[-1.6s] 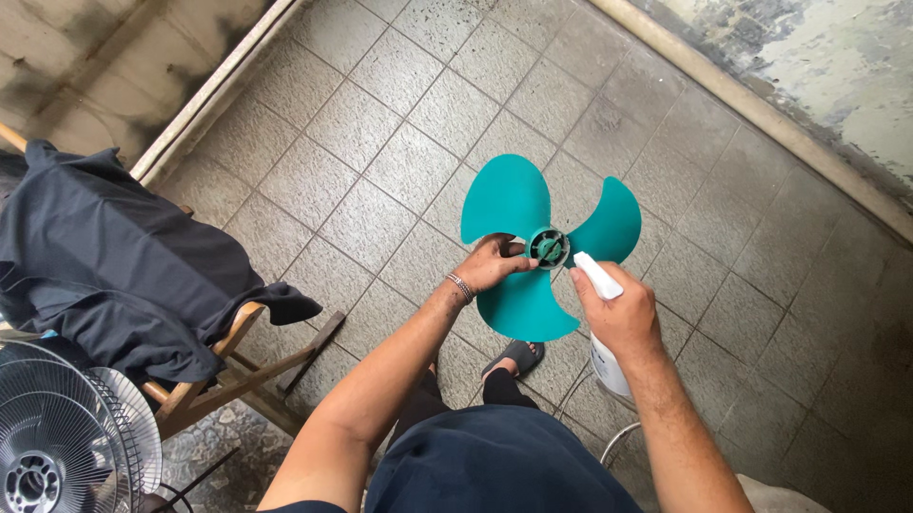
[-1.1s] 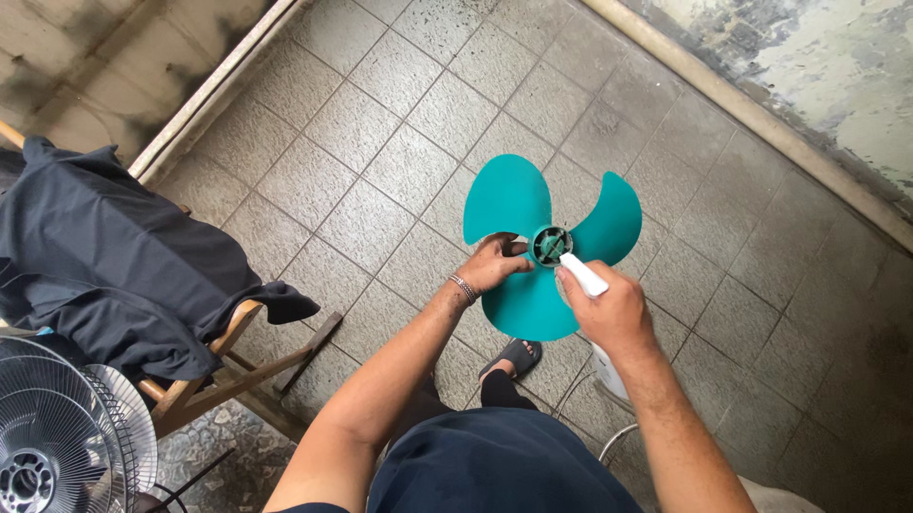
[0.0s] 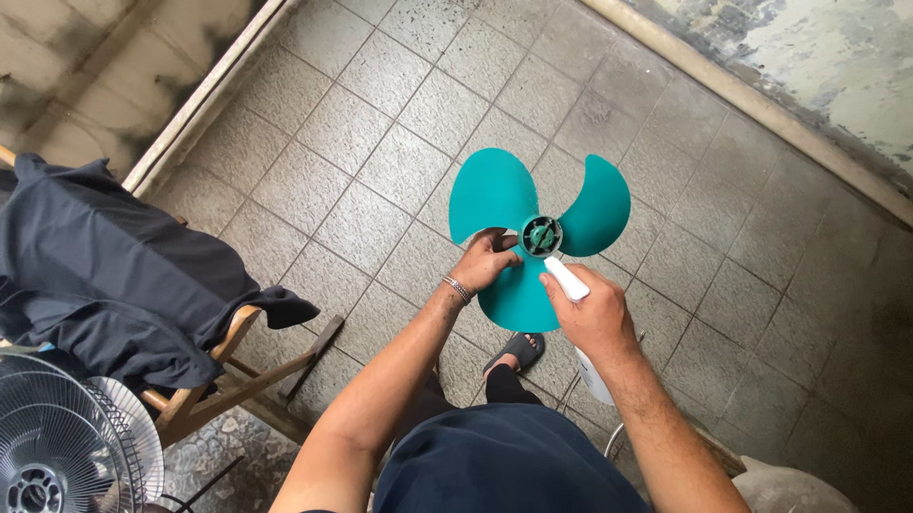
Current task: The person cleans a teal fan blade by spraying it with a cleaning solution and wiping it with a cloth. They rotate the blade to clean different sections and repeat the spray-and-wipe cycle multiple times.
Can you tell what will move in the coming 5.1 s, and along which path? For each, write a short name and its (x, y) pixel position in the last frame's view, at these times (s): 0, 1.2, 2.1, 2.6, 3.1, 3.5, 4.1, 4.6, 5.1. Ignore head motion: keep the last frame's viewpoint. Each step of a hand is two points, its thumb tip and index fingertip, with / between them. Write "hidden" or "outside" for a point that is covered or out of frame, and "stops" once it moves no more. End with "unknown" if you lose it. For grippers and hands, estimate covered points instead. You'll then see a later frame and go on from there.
teal three-bladed fan blade: (539, 237) (539, 238) (543, 242) (545, 242) (549, 237) (553, 240) (555, 243) (556, 256) (552, 264)
white spray bottle: (588, 335) (604, 339) (604, 331) (603, 320) (600, 323) (601, 326) (590, 330) (589, 336) (595, 312)
left hand: (517, 259)/(521, 227) (518, 261)/(524, 225) (521, 261)/(526, 228) (525, 259)/(526, 227) (529, 255)/(525, 224) (530, 256)/(526, 234) (532, 260)/(526, 238) (532, 269)/(525, 246) (536, 272)/(539, 256)
right hand: (545, 279)/(554, 274) (567, 277)/(575, 268) (571, 267)/(581, 267) (574, 266)/(585, 266) (571, 271)/(581, 269) (575, 275)/(586, 275) (560, 284)/(569, 283) (560, 277)/(571, 276) (590, 285)/(601, 288)

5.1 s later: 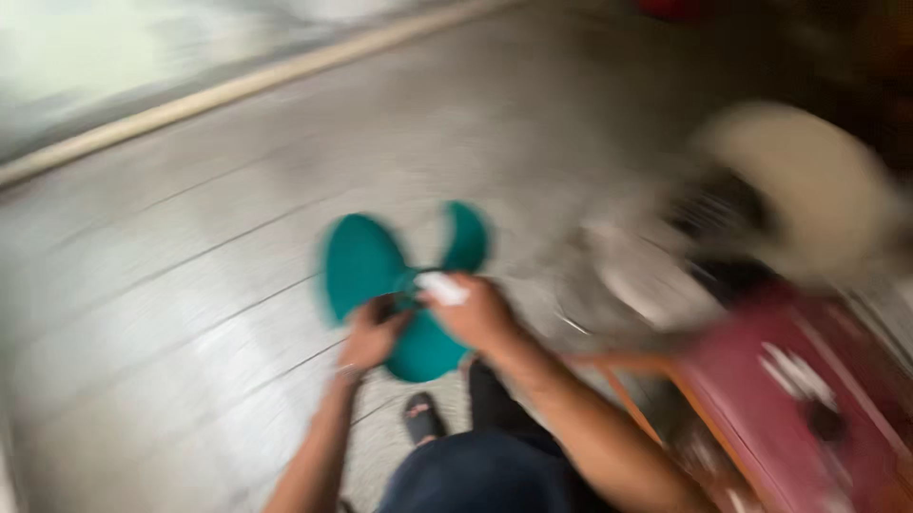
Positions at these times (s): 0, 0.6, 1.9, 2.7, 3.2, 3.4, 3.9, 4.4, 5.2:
teal three-bladed fan blade: (409, 291) (537, 318) (587, 302) (534, 312) (535, 303) (533, 293) (537, 296) (533, 298) (529, 299)
white spray bottle: (451, 299) (751, 488) outside hidden hidden hidden hidden hidden hidden
dark cleaning cloth: (823, 420) (823, 420) (781, 345) (698, 311) (560, 284) (558, 277) (552, 284) (548, 279) (554, 294)
left hand: (405, 309)/(398, 295) (514, 333)/(522, 314) (575, 321)/(575, 299) (523, 337)/(503, 314) (538, 326)/(514, 306) (540, 317)/(512, 298) (548, 315)/(530, 305) (550, 312)/(518, 306) (537, 317)/(507, 305)
right hand: (421, 295)/(432, 285) (792, 490)/(802, 492) (744, 368)/(749, 348) (708, 309)/(702, 289) (576, 312)/(559, 289) (563, 306)/(545, 286) (557, 303)/(540, 283) (545, 292)/(540, 283) (553, 290)/(549, 278)

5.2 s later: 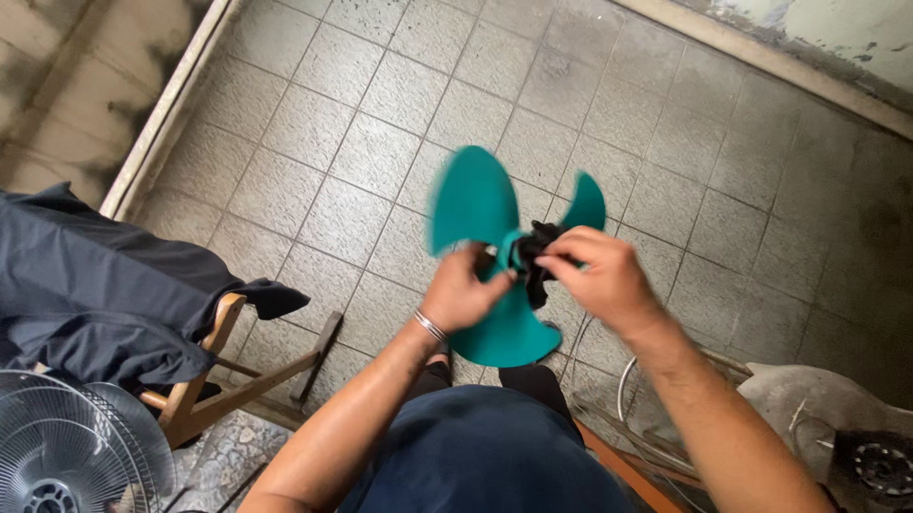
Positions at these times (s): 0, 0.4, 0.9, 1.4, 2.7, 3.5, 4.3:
teal three-bladed fan blade: (519, 256) (515, 245) (511, 279) (502, 296) (454, 237) (467, 237) (480, 233)
dark cleaning cloth: (539, 261) (550, 237) (547, 296) (550, 329) (537, 267) (496, 243) (559, 248)
left hand: (509, 275)/(496, 245) (500, 266)/(494, 246) (489, 288)/(502, 267) (481, 270)/(500, 266) (408, 206)/(469, 213) (419, 206)/(459, 215) (437, 200)/(483, 214)
right hand: (546, 265)/(553, 252) (570, 250)/(565, 227) (560, 301)/(525, 274) (550, 294)/(528, 284) (574, 264)/(568, 250) (502, 273)/(491, 245) (590, 232)/(567, 214)

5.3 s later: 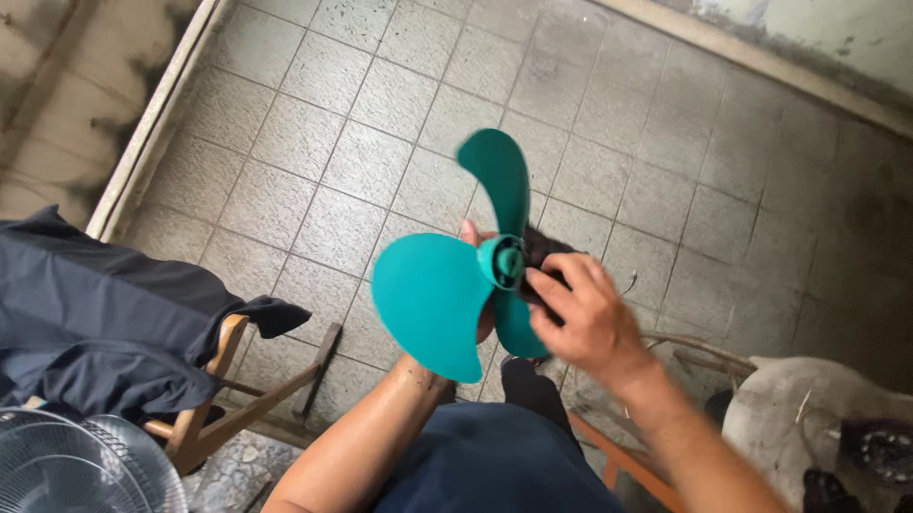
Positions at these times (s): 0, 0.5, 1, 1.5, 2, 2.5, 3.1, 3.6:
teal three-bladed fan blade: (504, 262) (504, 241) (490, 261) (452, 272) (410, 260) (420, 273) (415, 268) (405, 277)
dark cleaning cloth: (546, 265) (538, 255) (504, 279) (493, 276) (406, 277) (414, 269) (411, 274) (405, 290)
left hand: (452, 227)/(495, 243) (471, 192)/(501, 223) (490, 203)/(498, 247) (477, 217)/(476, 264) (419, 217)/(422, 260) (427, 219)/(434, 260) (422, 208)/(435, 253) (425, 219)/(429, 266)
right hand: (533, 305)/(527, 270) (512, 282)/(519, 260) (475, 314)/(485, 299) (464, 306)/(481, 287) (390, 295)/(393, 268) (405, 289)/(412, 252) (415, 296)/(417, 276) (397, 305)/(411, 272)

